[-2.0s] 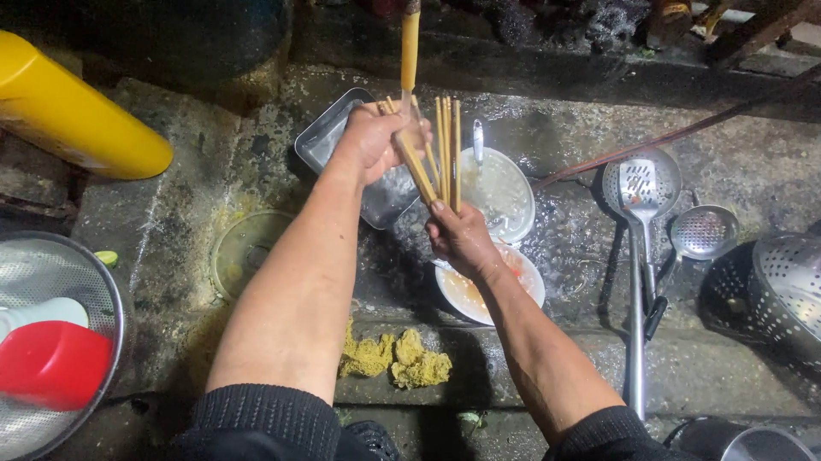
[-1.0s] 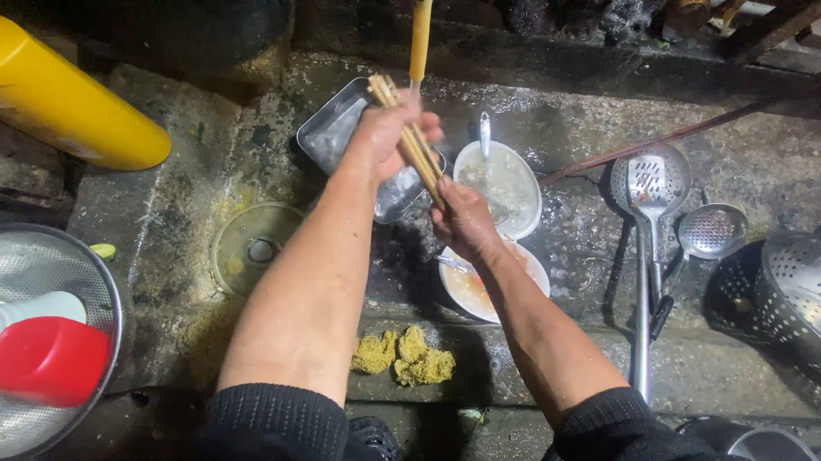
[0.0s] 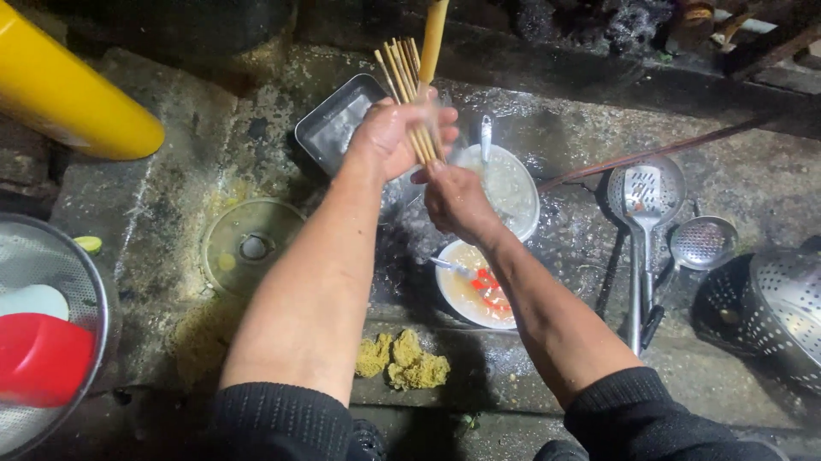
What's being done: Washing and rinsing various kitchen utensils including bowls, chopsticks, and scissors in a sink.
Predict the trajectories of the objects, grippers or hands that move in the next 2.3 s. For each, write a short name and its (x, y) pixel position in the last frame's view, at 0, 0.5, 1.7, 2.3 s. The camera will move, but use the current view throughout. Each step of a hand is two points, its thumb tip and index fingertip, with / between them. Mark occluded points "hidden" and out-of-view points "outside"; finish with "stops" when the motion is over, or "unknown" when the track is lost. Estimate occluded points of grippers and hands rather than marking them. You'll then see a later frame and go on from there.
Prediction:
bundle of wooden chopsticks: (413, 105) (412, 128) (418, 119) (391, 82)
left hand: (436, 101)/(439, 98) (416, 140)/(428, 113) (441, 117)/(423, 116) (387, 78)/(424, 116)
right hand: (429, 158)/(418, 181) (433, 165)/(434, 185) (429, 157)/(422, 176) (394, 99)/(393, 114)

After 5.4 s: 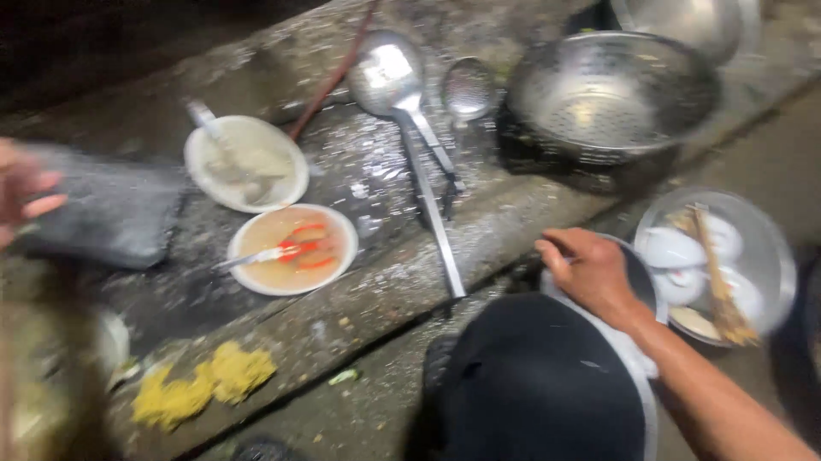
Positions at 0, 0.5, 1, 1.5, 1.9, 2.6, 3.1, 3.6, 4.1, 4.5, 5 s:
red-handled scissors: (282, 250) (282, 250) (282, 250) (278, 248) (217, 236) (159, 280) (163, 279) (224, 257) (233, 244) (254, 237) (223, 240)
yellow scrubbing cloth: (240, 371) (240, 371) (240, 371) (240, 371) (240, 371) (240, 371) (238, 355) (210, 215) (268, 174) (270, 171) (241, 195)
left hand: outside/(8, 151) outside unknown
right hand: (542, 248)/(544, 239) (506, 226)/(503, 218) (334, 212)/(346, 202) (293, 258)/(305, 242) (216, 226)/(228, 232) (190, 257)/(214, 272) (250, 374)/(243, 359) (187, 234)/(210, 187) (258, 143)/(268, 139) (255, 147)/(268, 144) (216, 193)/(229, 189)

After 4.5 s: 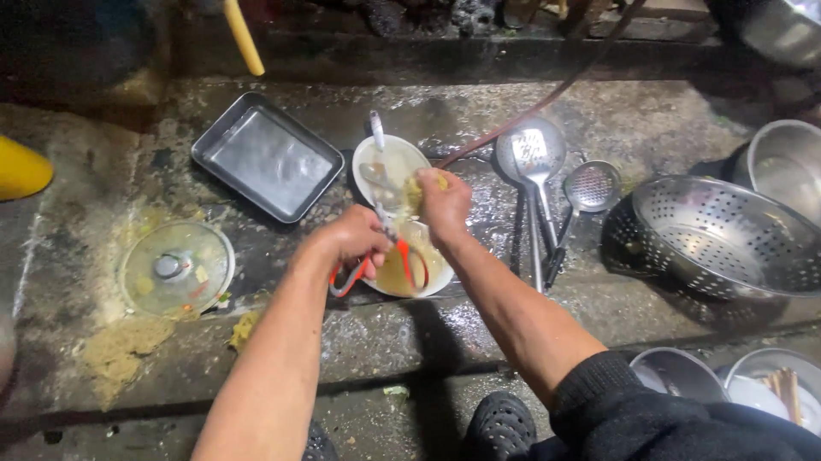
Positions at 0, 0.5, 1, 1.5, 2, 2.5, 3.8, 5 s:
red-handled scissors: (386, 238) (374, 229) (372, 212) (385, 217) (371, 223) (374, 218) (377, 215) (346, 187)
yellow scrubbing cloth: (418, 191) (394, 200) (401, 187) (406, 182) (397, 184) (388, 185) (432, 193) (405, 215)
left hand: (384, 244)/(385, 234) (385, 223)/(376, 235) (384, 213)/(386, 217) (387, 211)/(384, 214) (379, 215)/(380, 216) (381, 202)/(385, 210) (389, 211)/(382, 220) (342, 173)/(349, 187)
right hand: (421, 169)/(427, 170) (380, 191)/(387, 192) (387, 177)/(392, 179) (385, 178)/(385, 182) (389, 177)/(399, 183) (386, 180)/(396, 187) (426, 179)/(429, 185) (397, 195)/(402, 205)

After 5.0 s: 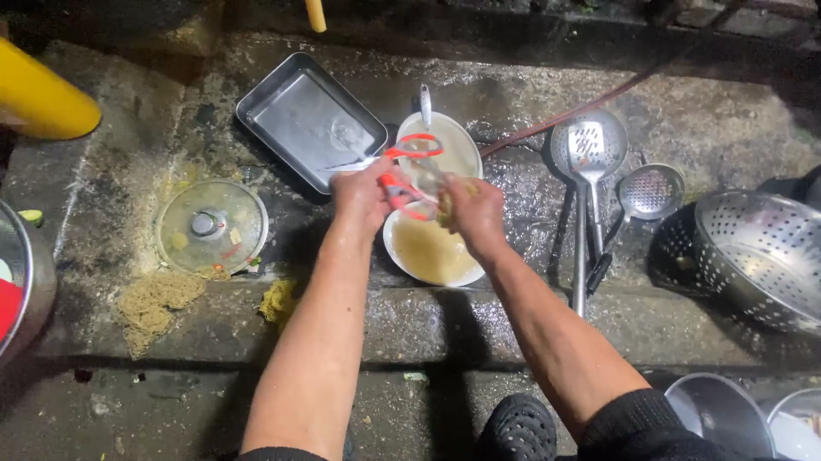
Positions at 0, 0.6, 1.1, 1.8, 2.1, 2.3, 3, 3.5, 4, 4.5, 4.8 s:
red-handled scissors: (391, 169) (422, 205) (436, 229) (422, 208) (412, 206) (364, 186) (339, 159) stops
yellow scrubbing cloth: (449, 205) (450, 203) (486, 180) (459, 198) (464, 193) (533, 158) (781, 297) (692, 229) (444, 173) (459, 172) (479, 158)
short metal spoon: (425, 164) (425, 164) (425, 164) (425, 164) (425, 164) (425, 164) (435, 171) (441, 176) (418, 175) (429, 161) (441, 151)
left hand: (389, 154)/(394, 169) (431, 195)/(420, 203) (442, 225)/(438, 231) (426, 191)/(428, 193) (411, 186)/(414, 187) (366, 175)/(362, 166) (441, 183)/(441, 178) (442, 158)/(441, 144) (431, 184)/(428, 179) (446, 174)/(453, 168) (436, 153)/(451, 144)
right hand: (442, 182)/(446, 193) (447, 182)/(445, 191) (482, 163)/(485, 179) (451, 181)/(456, 186) (462, 168)/(464, 181) (515, 152)/(520, 158) (761, 273)/(798, 314) (672, 206)/(697, 242) (444, 175)/(446, 177) (455, 183)/(461, 182) (468, 169)/(467, 157)

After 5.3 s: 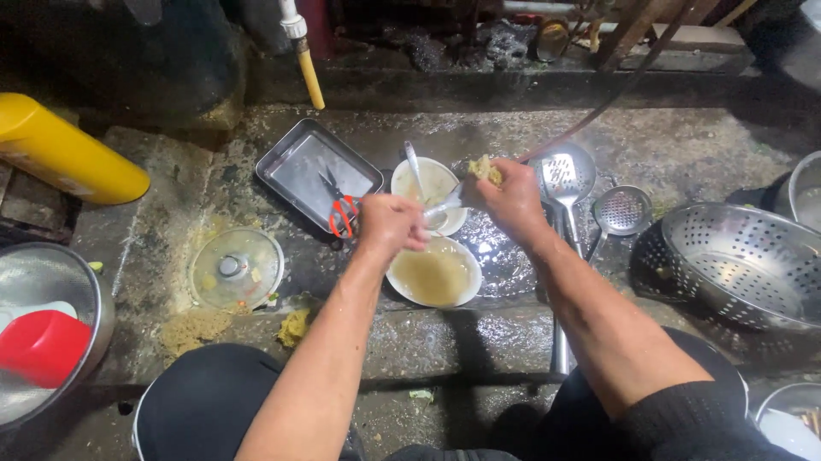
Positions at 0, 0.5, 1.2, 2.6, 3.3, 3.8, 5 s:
yellow scrubbing cloth: (484, 170) (467, 189) (447, 241) (463, 230) (525, 222) (505, 167) (473, 129)
short metal spoon: (440, 206) (460, 201) (373, 170) (317, 188) stops
long metal spoon: (416, 177) (416, 177) (416, 177) (452, 213) (476, 271) (467, 221) (450, 165)
left hand: (415, 213)/(419, 204) (440, 208)/(443, 205) (377, 168)/(381, 171) (432, 215)/(431, 218) (495, 246)/(505, 252) (483, 171)/(488, 190) (462, 148)/(467, 154)
right hand: (472, 184)/(471, 173) (455, 189)/(457, 196) (434, 249)/(434, 250) (460, 241)/(466, 228) (513, 234)/(511, 212) (510, 169)/(508, 154) (466, 136)/(475, 128)

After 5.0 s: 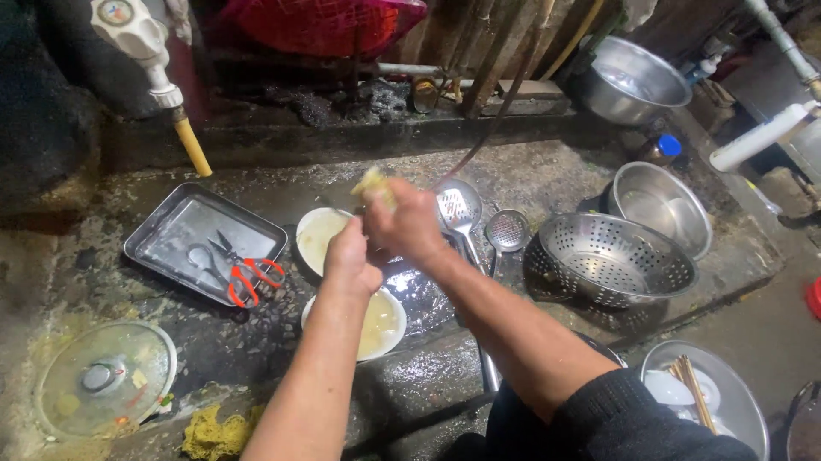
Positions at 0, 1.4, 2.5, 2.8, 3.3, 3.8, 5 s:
yellow scrubbing cloth: (375, 188) (371, 274) (450, 223) (473, 235) (475, 242) (438, 235) (386, 281)
long metal spoon: (361, 228) (377, 220) (241, 247) (194, 250) (212, 238) stops
white bowl: (362, 323) (362, 323) (362, 323) (362, 323) (361, 312) (385, 273) (405, 281)
left hand: (367, 208)/(373, 211) (356, 229)/(373, 246) (250, 277)/(248, 274) (227, 276)/(221, 267) (314, 326)/(310, 320) (361, 278)/(357, 263) (384, 285)/(366, 272)
right hand: (369, 196)/(376, 187) (366, 262)/(362, 258) (451, 222)/(455, 224) (474, 234)/(480, 236) (475, 243)/(484, 244) (439, 239)/(440, 242) (399, 297)/(405, 290)

